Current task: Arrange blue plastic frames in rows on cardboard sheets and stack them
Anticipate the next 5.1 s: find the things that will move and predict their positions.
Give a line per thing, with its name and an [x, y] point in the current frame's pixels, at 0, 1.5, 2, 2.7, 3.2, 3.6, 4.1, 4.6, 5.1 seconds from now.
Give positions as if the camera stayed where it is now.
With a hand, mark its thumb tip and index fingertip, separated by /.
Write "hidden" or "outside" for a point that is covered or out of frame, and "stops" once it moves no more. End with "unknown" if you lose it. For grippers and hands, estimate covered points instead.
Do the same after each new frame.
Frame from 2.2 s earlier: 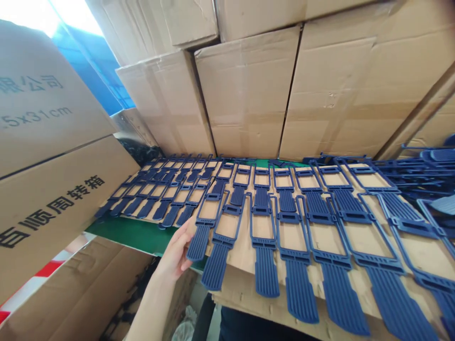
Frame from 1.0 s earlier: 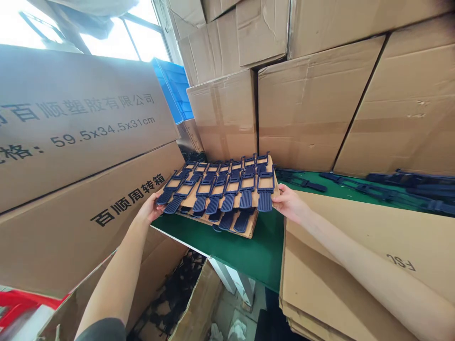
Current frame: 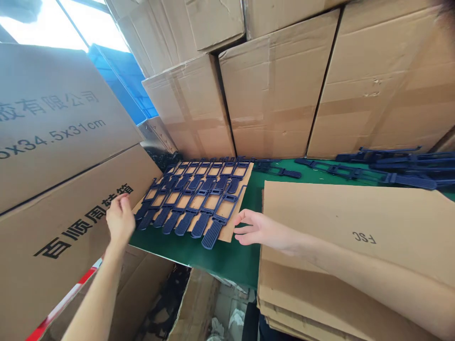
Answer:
blue plastic frame: [279, 171] [279, 171] [279, 171] [284, 168] [288, 165] [329, 144] [296, 185] [281, 206] [278, 209]
left hand: [129, 197]/[131, 193] [272, 206]/[281, 197] [272, 181]/[274, 178] [271, 187]/[275, 180] stops
right hand: [238, 246]/[237, 227] [309, 241]/[311, 251] [313, 243]/[315, 255] [289, 176]/[282, 174] [301, 168]/[298, 164] [329, 126]/[333, 133] [290, 212]/[298, 216] [282, 230]/[281, 219] [292, 184]/[292, 188]

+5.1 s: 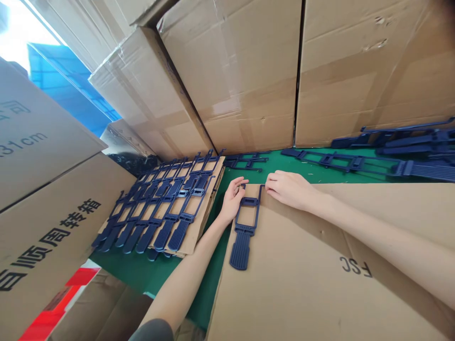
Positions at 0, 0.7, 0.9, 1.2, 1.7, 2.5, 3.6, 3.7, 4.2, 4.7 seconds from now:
blue plastic frame: [313, 157] [313, 157] [313, 157] [313, 157] [315, 153] [253, 245] [253, 235] [250, 248] [237, 312] [236, 319]
left hand: [246, 190]/[244, 179] [245, 189]/[245, 181] [246, 189]/[246, 181] [245, 188]/[245, 180] [245, 188]/[246, 181] [246, 188]/[249, 183] stops
right hand: [268, 188]/[271, 192] [269, 189]/[264, 188] [276, 177]/[271, 177] [322, 159]/[324, 155] [330, 157]/[330, 156] [282, 206]/[271, 209] [279, 203]/[272, 213] [275, 208]/[269, 218] [259, 251]/[256, 270] [256, 263]/[259, 268]

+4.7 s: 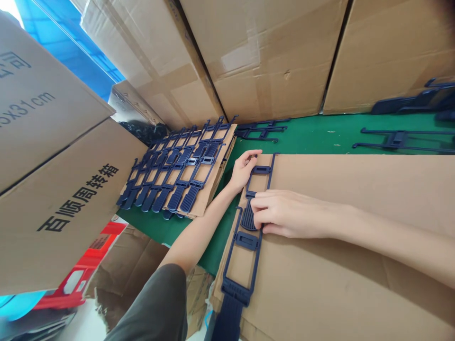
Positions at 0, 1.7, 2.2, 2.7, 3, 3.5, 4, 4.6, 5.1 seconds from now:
blue plastic frame: [419, 143] [420, 143] [432, 116] [395, 65] [334, 152] [334, 185] [331, 194] [285, 197] [277, 199]
right hand: [262, 227]/[265, 232] [380, 143]/[391, 137] [375, 124]/[395, 95] outside/[406, 7] [323, 117]/[313, 124] [312, 156]/[345, 161] [323, 173]/[325, 166] [291, 175]/[290, 174] [288, 176]/[289, 167]

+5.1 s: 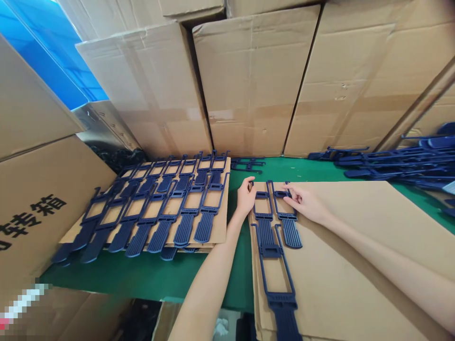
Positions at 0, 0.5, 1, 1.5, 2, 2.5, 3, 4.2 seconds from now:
blue plastic frame: [277, 280] [277, 280] [277, 280] [278, 284] [270, 278] [271, 272] stops
blue plastic frame: [286, 213] [285, 210] [291, 204] [300, 193] [300, 193] [300, 193] [289, 199] [292, 197]
right hand: [285, 196]/[281, 190] [285, 196]/[281, 195] [290, 191]/[285, 189] [295, 289]/[281, 277] [284, 274]/[278, 273] [288, 221]/[281, 217] [283, 221]/[277, 208] [287, 199]/[280, 194]

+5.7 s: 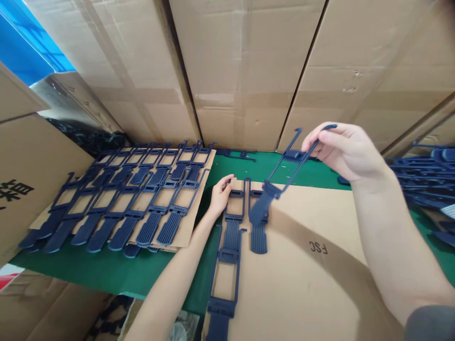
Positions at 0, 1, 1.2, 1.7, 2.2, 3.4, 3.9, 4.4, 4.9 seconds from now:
blue plastic frame: [282, 175] [282, 212] [292, 193] [275, 257] [278, 269] [285, 304] [275, 311] [261, 298] [263, 297]
right hand: [318, 135]/[313, 142] [288, 181]/[295, 183] [302, 166]/[306, 171] [255, 208]/[268, 212] [274, 225]/[273, 224] [281, 258]/[279, 260] [271, 274]/[263, 269] [263, 266]/[258, 262] [263, 265]/[259, 264]

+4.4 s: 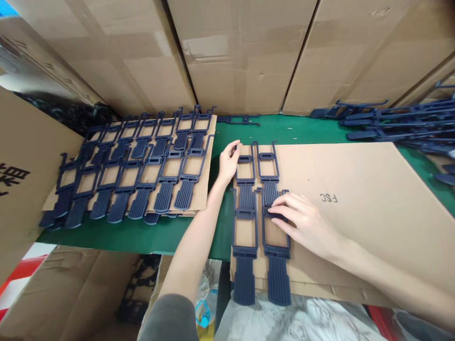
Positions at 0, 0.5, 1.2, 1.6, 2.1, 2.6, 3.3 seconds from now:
left hand: [240, 148]/[241, 141] [240, 148]/[241, 141] [240, 148]/[241, 142] [240, 148]/[241, 142] [239, 148]/[240, 142] [237, 146]/[237, 141] [268, 157]/[267, 143]
right hand: [276, 217]/[271, 214] [276, 216]/[272, 216] [279, 214]/[272, 215] [275, 216]/[267, 213] [265, 237]/[254, 229] [265, 236]/[253, 225] [361, 203]/[348, 201]

